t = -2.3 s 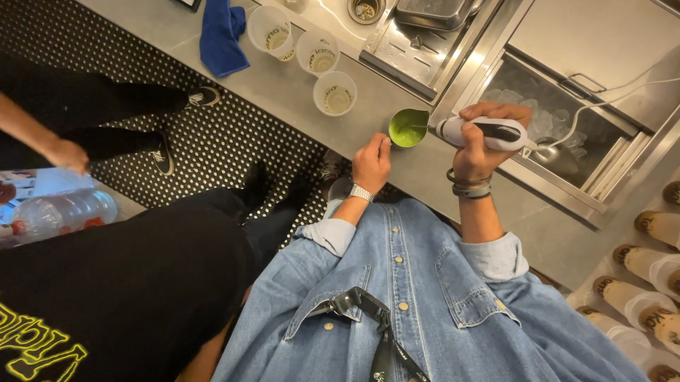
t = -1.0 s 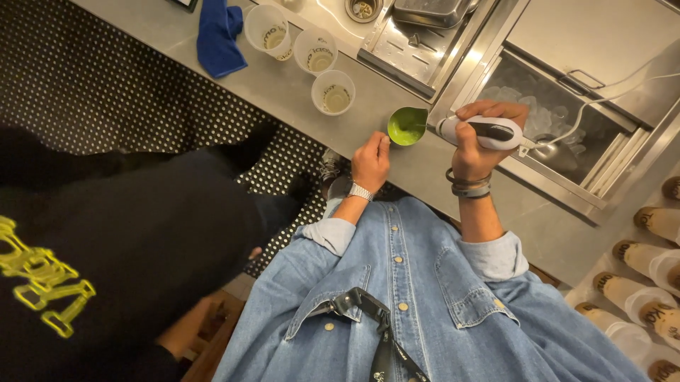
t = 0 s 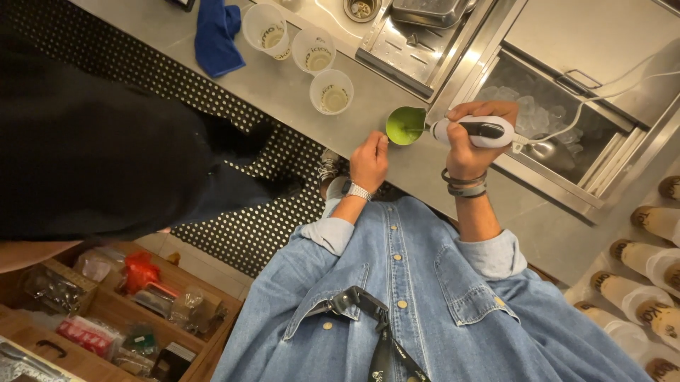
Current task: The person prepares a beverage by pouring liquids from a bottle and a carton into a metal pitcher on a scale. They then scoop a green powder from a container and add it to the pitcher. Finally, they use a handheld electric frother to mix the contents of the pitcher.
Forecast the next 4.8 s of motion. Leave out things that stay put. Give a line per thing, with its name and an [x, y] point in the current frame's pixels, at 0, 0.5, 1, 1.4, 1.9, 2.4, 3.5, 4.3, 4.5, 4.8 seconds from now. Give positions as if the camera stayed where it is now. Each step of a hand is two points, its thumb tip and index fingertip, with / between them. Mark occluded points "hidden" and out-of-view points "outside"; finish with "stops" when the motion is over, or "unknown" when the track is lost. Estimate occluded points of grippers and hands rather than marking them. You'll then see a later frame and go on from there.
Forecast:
white electric frother: [473, 131] [474, 131] [473, 133] [473, 132] [474, 132] [472, 133] [474, 125] [472, 114] stops
right hand: [451, 114]/[477, 115] [451, 115]/[477, 116] [451, 116]/[476, 119] [451, 117]/[477, 118] [451, 117]/[477, 117] [449, 117]/[476, 117] [450, 109]/[476, 109] [450, 98]/[476, 97] stops

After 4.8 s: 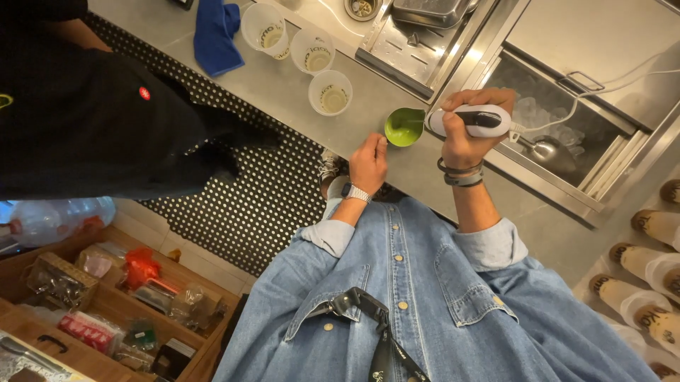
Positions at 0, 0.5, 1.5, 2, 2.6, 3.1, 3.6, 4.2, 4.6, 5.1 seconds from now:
right hand: [446, 105]/[473, 104] [453, 105]/[479, 104] [454, 108]/[482, 108] [458, 110]/[485, 110] [458, 110]/[486, 109] [460, 112]/[488, 110] [458, 113]/[485, 111] [456, 116]/[482, 111] [463, 114]/[482, 114] [462, 107]/[484, 108]

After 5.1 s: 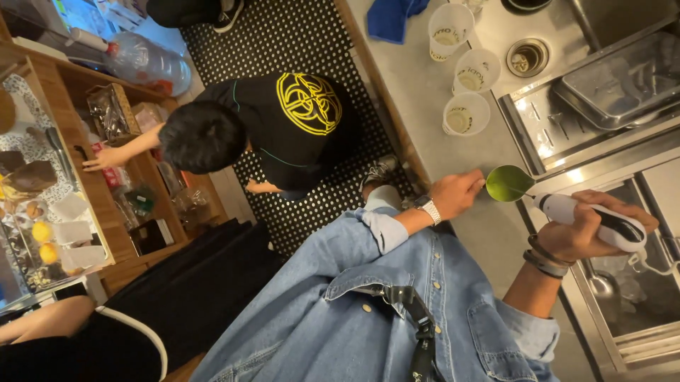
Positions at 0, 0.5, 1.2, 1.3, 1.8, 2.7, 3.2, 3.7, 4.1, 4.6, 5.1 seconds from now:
left hand: [482, 181]/[474, 186] [482, 182]/[473, 187] [477, 184]/[472, 183] [479, 182]/[473, 183] [479, 180]/[474, 183] [477, 182]/[471, 183] [475, 182]/[469, 182] [475, 179]/[470, 183] [476, 179]/[471, 183] [476, 179]/[472, 180] [513, 205]/[520, 157]
right hand: [591, 198]/[613, 212] [590, 206]/[613, 218] [583, 211]/[615, 217] [583, 207]/[616, 219] [586, 205]/[614, 219] [585, 208]/[613, 215] [584, 198]/[606, 209] [583, 194]/[608, 211] stops

